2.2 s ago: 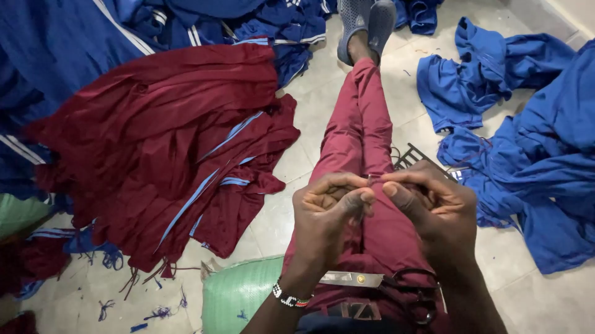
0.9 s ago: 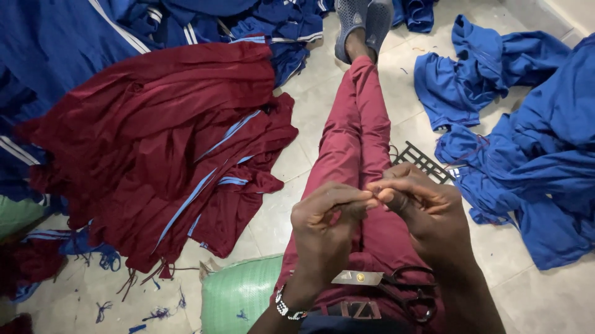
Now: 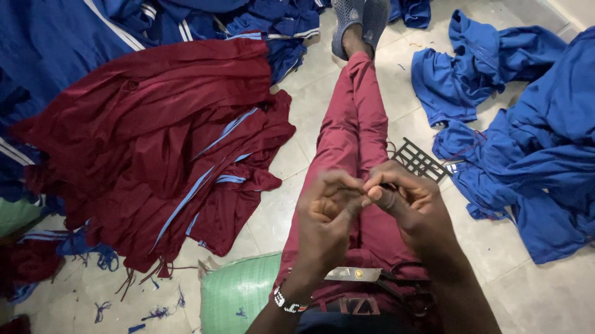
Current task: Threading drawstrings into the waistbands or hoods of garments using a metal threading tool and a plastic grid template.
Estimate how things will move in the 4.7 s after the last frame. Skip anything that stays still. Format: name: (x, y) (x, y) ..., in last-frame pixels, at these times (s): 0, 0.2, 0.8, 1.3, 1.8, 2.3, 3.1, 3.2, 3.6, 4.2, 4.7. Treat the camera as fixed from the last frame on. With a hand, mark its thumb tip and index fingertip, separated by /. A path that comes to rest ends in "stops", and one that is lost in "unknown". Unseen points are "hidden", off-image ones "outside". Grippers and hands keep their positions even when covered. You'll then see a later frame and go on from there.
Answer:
maroon track pants with light blue stripes: hidden hidden outside outside (557, 172) (427, 150) (427, 150) (427, 150) (427, 145) outside (366, 101)
thin metal threading tool: hidden hidden hidden hidden hidden (397, 230) hidden hidden hidden hidden (409, 95)
dark maroon drawstring: (387, 153) (388, 153) (394, 168) (403, 170) (415, 168) hidden hidden hidden hidden (428, 93) (414, 179)
left hand: (371, 194)/(359, 180) (367, 188)/(371, 177) (348, 173)/(347, 168) (345, 179)/(342, 174) (373, 189)/(373, 188) (410, 228)/(418, 208) (362, 196)/(360, 194) (370, 191)/(371, 187) (355, 195)/(356, 196) outside (344, 72)/(343, 53)
right hand: (368, 189)/(365, 188) (378, 187)/(373, 186) (469, 262)/(496, 258) outside outside (410, 214)/(409, 237) (415, 167)/(424, 173) (409, 164)/(426, 161) (392, 172)/(408, 176) outside (388, 137)/(422, 118)

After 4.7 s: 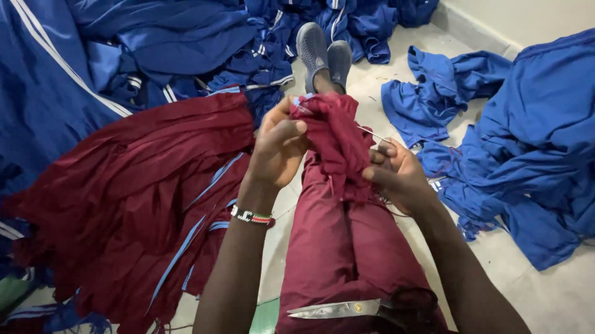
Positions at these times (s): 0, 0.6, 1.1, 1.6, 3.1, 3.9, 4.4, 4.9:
maroon track pants with light blue stripes: (337, 144) (329, 169) (341, 191) (343, 196) (347, 198) (351, 194) (351, 195) (343, 195)
thin metal threading tool: (374, 135) (364, 128) (355, 121) (365, 158) (381, 213) (389, 219) (388, 211) (364, 224)
dark maroon drawstring: (392, 210) (387, 199) (387, 185) (386, 170) hidden hidden hidden hidden
left hand: (309, 127)/(306, 112) (293, 225)/(294, 191) (349, 196)/(354, 155) (299, 217)/(304, 216) (344, 226)/(360, 208) (354, 230)/(368, 206) (351, 232)/(369, 209) (356, 232)/(370, 213)
right hand: (361, 174)/(389, 153) (370, 139)/(387, 128) (359, 166)/(374, 145) (376, 184)/(400, 178) (415, 207)/(435, 236) (426, 219)/(438, 243) (422, 206)/(421, 234) (369, 219)/(382, 219)

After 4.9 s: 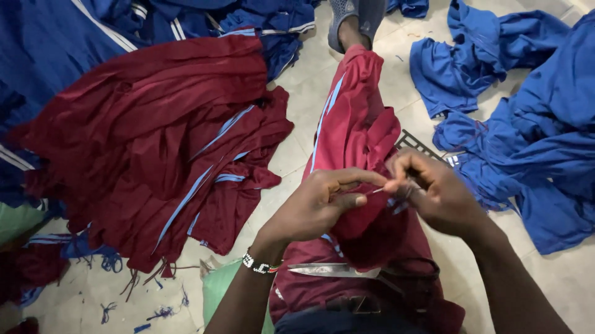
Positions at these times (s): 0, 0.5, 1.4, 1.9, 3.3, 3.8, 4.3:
maroon track pants with light blue stripes: (359, 158) (359, 156) (356, 148) (365, 146) (373, 136) (368, 159) (353, 149)
left hand: (371, 197)/(389, 179) (360, 187)/(355, 179) (369, 183)/(364, 182) (368, 189)/(369, 184) (398, 194)/(384, 196) (336, 184)/(313, 209) (352, 182)/(350, 175)
right hand: (385, 186)/(399, 187) (383, 174)/(385, 166) (393, 159)/(394, 170) (396, 170)/(408, 175) (399, 167)/(392, 179) (481, 147)/(475, 160) (384, 176)/(392, 176)

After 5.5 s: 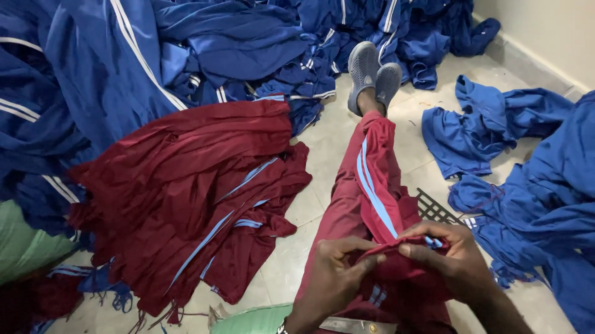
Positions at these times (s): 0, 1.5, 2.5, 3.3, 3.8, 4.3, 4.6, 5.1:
maroon track pants with light blue stripes: (389, 218) (388, 211) (394, 206) (397, 213) (390, 203) (393, 220) (389, 210) (406, 222)
left hand: (386, 258)/(385, 249) (399, 239)/(393, 250) (387, 198)/(376, 209) (356, 226)/(371, 206) (394, 225)/(395, 218) (388, 249)/(388, 235) (386, 239)/(392, 245) (397, 242)/(371, 262)
right hand: (401, 249)/(398, 247) (474, 190)/(391, 228) (411, 261)/(401, 157) (456, 188)/(461, 192) (390, 231)/(390, 207) (415, 215)/(423, 217) (414, 219)/(402, 222) (477, 218)/(453, 229)

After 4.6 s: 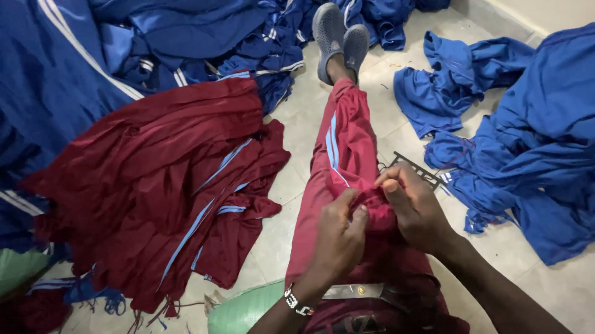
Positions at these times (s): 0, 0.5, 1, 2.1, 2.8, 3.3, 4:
maroon track pants with light blue stripes: (364, 176) (381, 186) (376, 185) (363, 179) (372, 189) (375, 175) (379, 180)
left hand: (364, 205)/(371, 210) (374, 207)/(351, 229) (359, 200)/(367, 213) (355, 168)/(358, 161) (371, 182)/(371, 169) (360, 176)/(360, 173) (372, 185)/(369, 180)
right hand: (388, 182)/(378, 187) (446, 173)/(426, 187) (430, 163)/(423, 166) (354, 187)/(345, 153) (353, 191)/(356, 165) (378, 158)/(385, 153) (384, 166)/(388, 167)

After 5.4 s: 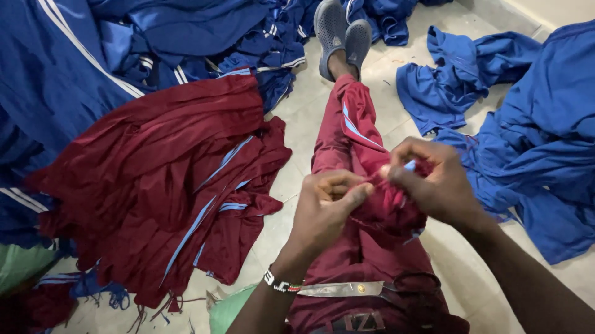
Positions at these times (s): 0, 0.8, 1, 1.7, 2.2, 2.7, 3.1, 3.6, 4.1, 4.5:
maroon track pants with light blue stripes: (383, 184) (369, 172) (361, 171) (351, 179) (331, 184) (343, 193) (342, 199) (349, 192) (346, 196) (354, 208)
thin metal threading tool: hidden (343, 172) hidden hidden hidden hidden hidden (356, 138) (359, 142) (364, 147)
left hand: (374, 190)/(378, 185) (346, 178)/(336, 158) (336, 192)/(332, 151) (295, 186)/(306, 177) (325, 189)/(311, 177) (329, 183)/(318, 174) (334, 182)/(330, 190) (335, 203)/(325, 220) (317, 180)/(319, 167) (350, 182)/(352, 178)
right hand: (384, 172)/(388, 174) (357, 173)/(369, 172) (337, 175)/(359, 176) (310, 221)/(306, 207) (341, 174)/(325, 169) (356, 115)/(345, 136) (341, 131)/(336, 148) (372, 89)/(369, 110) (384, 78)/(376, 107) (390, 82)/(387, 108)

